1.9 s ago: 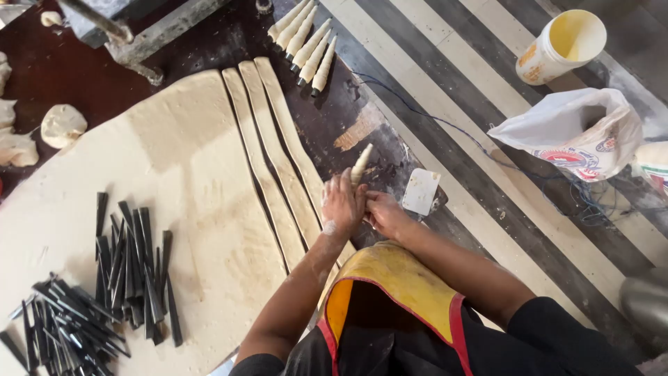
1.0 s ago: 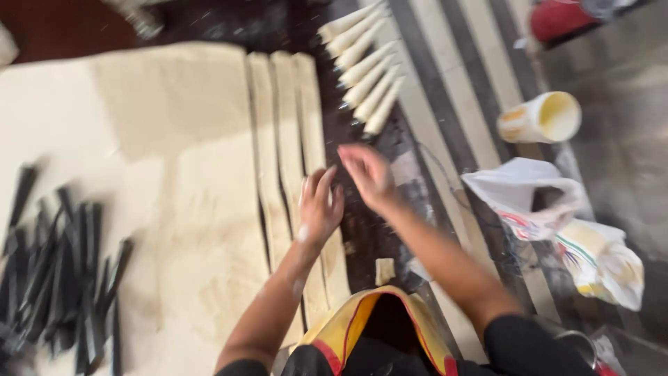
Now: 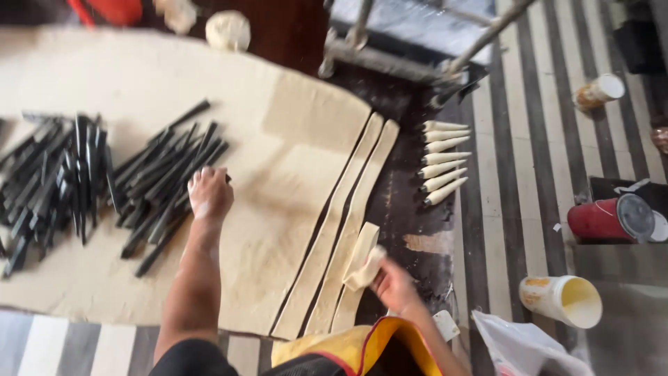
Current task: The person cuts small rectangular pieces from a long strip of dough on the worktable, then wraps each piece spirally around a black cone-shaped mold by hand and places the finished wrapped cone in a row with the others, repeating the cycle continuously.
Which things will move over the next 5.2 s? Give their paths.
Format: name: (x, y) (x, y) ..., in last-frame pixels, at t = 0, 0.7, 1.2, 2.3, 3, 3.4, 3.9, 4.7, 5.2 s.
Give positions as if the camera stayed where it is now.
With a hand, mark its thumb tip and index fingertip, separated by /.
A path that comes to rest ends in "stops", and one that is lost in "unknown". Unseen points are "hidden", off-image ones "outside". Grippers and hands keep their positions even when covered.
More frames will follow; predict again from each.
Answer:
black cone mold: (217, 180) (349, 266) (369, 272) (359, 280) (350, 295) (354, 287) (351, 304) (365, 289) (370, 290)
long dough strip: (357, 266) (360, 250) (360, 257) (358, 271) stops
left hand: (226, 180)/(227, 171) (357, 287)/(352, 276) (369, 289)/(364, 284) (345, 294)/(348, 282) (335, 297)/(349, 298) (339, 303)/(343, 292) (341, 305)/(357, 305) (353, 306)/(347, 297) (353, 304)/(352, 300)
right hand: (390, 254)/(378, 250) (360, 285)/(360, 256) (359, 284)/(353, 282) (380, 276)/(375, 266) (392, 276)/(383, 269) (389, 278)/(379, 266) (392, 277)/(383, 265) (384, 279)/(374, 266) (383, 284)/(373, 269)

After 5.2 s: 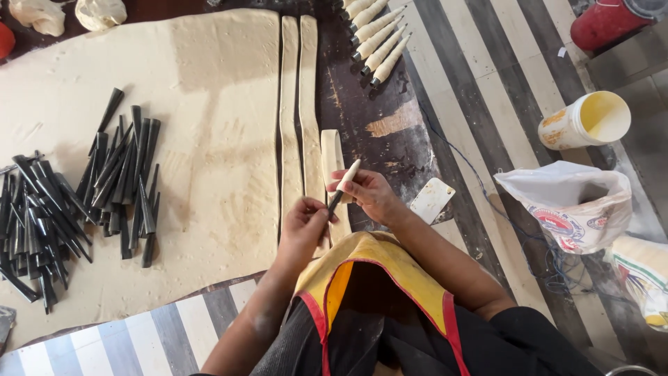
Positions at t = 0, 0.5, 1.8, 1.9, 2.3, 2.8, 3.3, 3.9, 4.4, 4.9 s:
black cone mold: (339, 193) (337, 198) (337, 182) (343, 182) (345, 179) (349, 184) (354, 181) (356, 176) stops
long dough strip: (334, 186) (333, 183) (331, 197) (332, 199) (331, 198) (335, 201) (335, 202) (335, 209) stops
left hand: (326, 212)/(325, 209) (324, 210)/(323, 205) (307, 192)/(310, 189) (305, 192)/(310, 191) (315, 193)/(314, 189) (321, 195)/(320, 188) stops
right hand: (348, 182)/(336, 175) (347, 183)/(336, 179) (343, 187)/(335, 176) (343, 186)/(336, 175) (349, 185)/(342, 175) (347, 191)/(341, 178) (349, 190)/(343, 175) (345, 190)/(339, 175) (339, 194)/(334, 178) (340, 194)/(335, 177)

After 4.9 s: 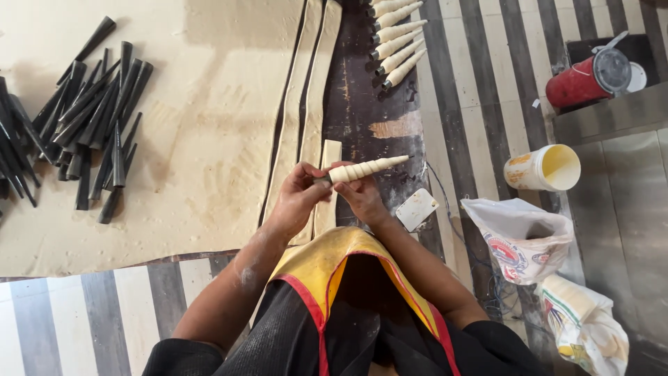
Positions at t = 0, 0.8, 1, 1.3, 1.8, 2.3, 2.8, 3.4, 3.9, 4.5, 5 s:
black cone mold: (361, 170) (371, 170) (371, 159) (368, 156) (351, 180) (340, 148) (382, 156) (440, 73) (452, 85) stops
long dough strip: (328, 202) (334, 198) (335, 200) (330, 201) (323, 210) (327, 202) (328, 204) (328, 204) (328, 204) (354, 164) (365, 186)
left hand: (324, 179)/(322, 176) (318, 174)/(320, 173) (320, 176)/(320, 174) (318, 176)/(317, 172) (338, 190)/(330, 160) (320, 161)/(314, 154) (365, 175)/(357, 155) (412, 93)/(404, 82) (330, 131)/(323, 110) (184, 167)/(175, 159) (172, 154)/(158, 140)
right hand: (336, 183)/(334, 166) (334, 185)/(330, 167) (338, 183)/(334, 165) (335, 182)/(332, 164) (322, 193)/(318, 186) (324, 187)/(319, 176) (353, 180)/(348, 175) (403, 178)/(398, 171) (379, 177)/(376, 172) (378, 137)/(375, 135) (383, 164)/(375, 158)

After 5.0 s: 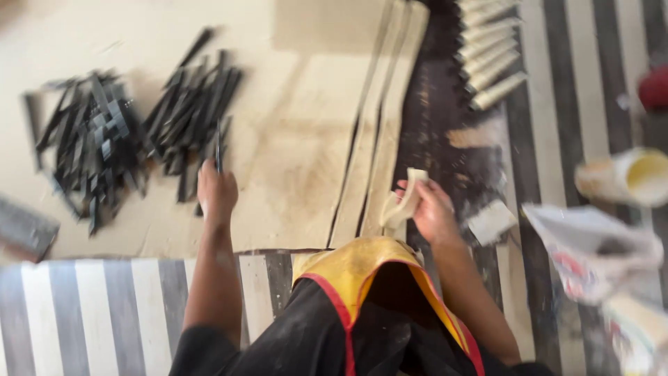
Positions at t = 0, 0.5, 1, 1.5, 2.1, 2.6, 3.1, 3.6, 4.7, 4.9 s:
black cone mold: (219, 155) (395, 200) (395, 203) (376, 223) (383, 213) (396, 209) (394, 206) (396, 208) (384, 198) (386, 195)
long dough strip: (403, 204) (408, 225) (410, 228) (402, 220) (397, 222) (400, 224) (399, 223) (395, 227) (379, 216) (376, 218)
left hand: (225, 172)/(214, 160) (380, 211)/(385, 197) (381, 215)/(381, 206) (368, 220)/(384, 225) (367, 228)/(379, 228) (382, 223)/(385, 212) (384, 221)/(388, 208) (379, 222)/(382, 220) (355, 212)/(360, 210) (355, 209)/(367, 206)
right hand: (421, 183)/(413, 176) (418, 197)/(412, 190) (421, 196)/(415, 189) (421, 195)/(412, 193) (417, 197)/(408, 187) (422, 190)/(411, 181) (421, 192)/(410, 180) (414, 190)/(400, 182) (398, 194)/(383, 187) (396, 190)/(383, 181)

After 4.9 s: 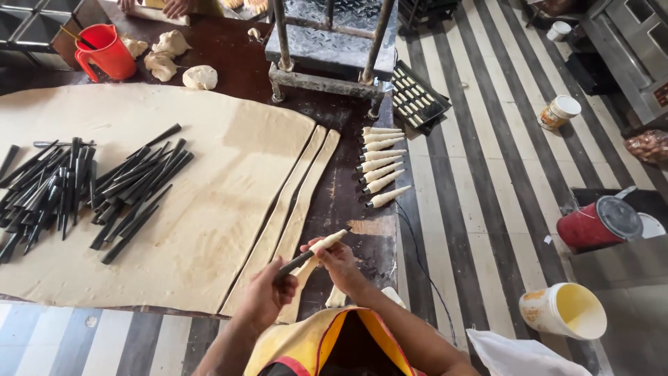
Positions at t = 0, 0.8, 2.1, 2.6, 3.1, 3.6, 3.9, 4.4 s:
black cone mold: (310, 254) (311, 253) (312, 243) (319, 246) stops
long dough strip: (301, 279) (299, 273) (282, 287) (280, 284) (279, 285) stops
right hand: (318, 250)/(310, 243) (315, 254)/(308, 247) (301, 253)/(296, 244) (298, 258)/(293, 246) (297, 260)/(291, 248) (294, 261)/(289, 253) stops

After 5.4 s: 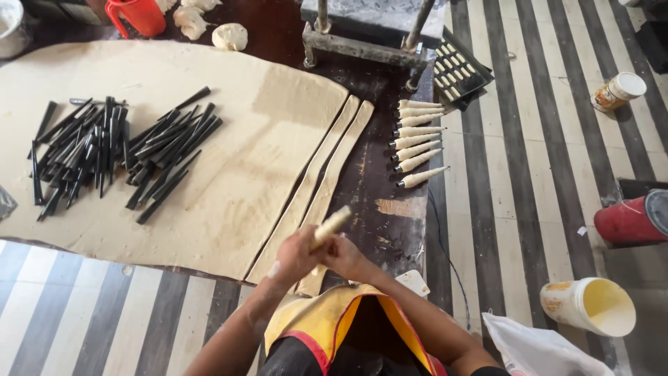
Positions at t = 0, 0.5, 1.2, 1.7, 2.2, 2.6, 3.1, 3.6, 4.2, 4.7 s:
black cone mold: (329, 228) (342, 216) (449, 214) (453, 188) stops
black cone mold: hidden hidden hidden hidden hidden (194, 190) (234, 179) (352, 253) (340, 240) (331, 246)
long dough strip: (314, 276) (332, 270) (370, 268) (370, 268) (347, 237) (358, 253) (365, 253) (369, 265) (364, 248) (363, 243)
left hand: (330, 249)/(324, 227) (329, 229)/(324, 220) (432, 225)/(432, 209) (379, 214)/(378, 194) (252, 248)/(249, 242) (192, 202)/(184, 188) (230, 197)/(228, 189) (334, 251)/(341, 246) (331, 244)/(334, 236) (326, 239)/(339, 248)
right hand: (317, 257)/(315, 253) (328, 253)/(327, 235) (416, 252)/(427, 241) (398, 251)/(394, 247) (361, 223)/(363, 219) (385, 239)/(375, 232) (380, 250)/(376, 245) (370, 258)/(367, 250) (370, 239)/(363, 234) (374, 236)/(368, 230)

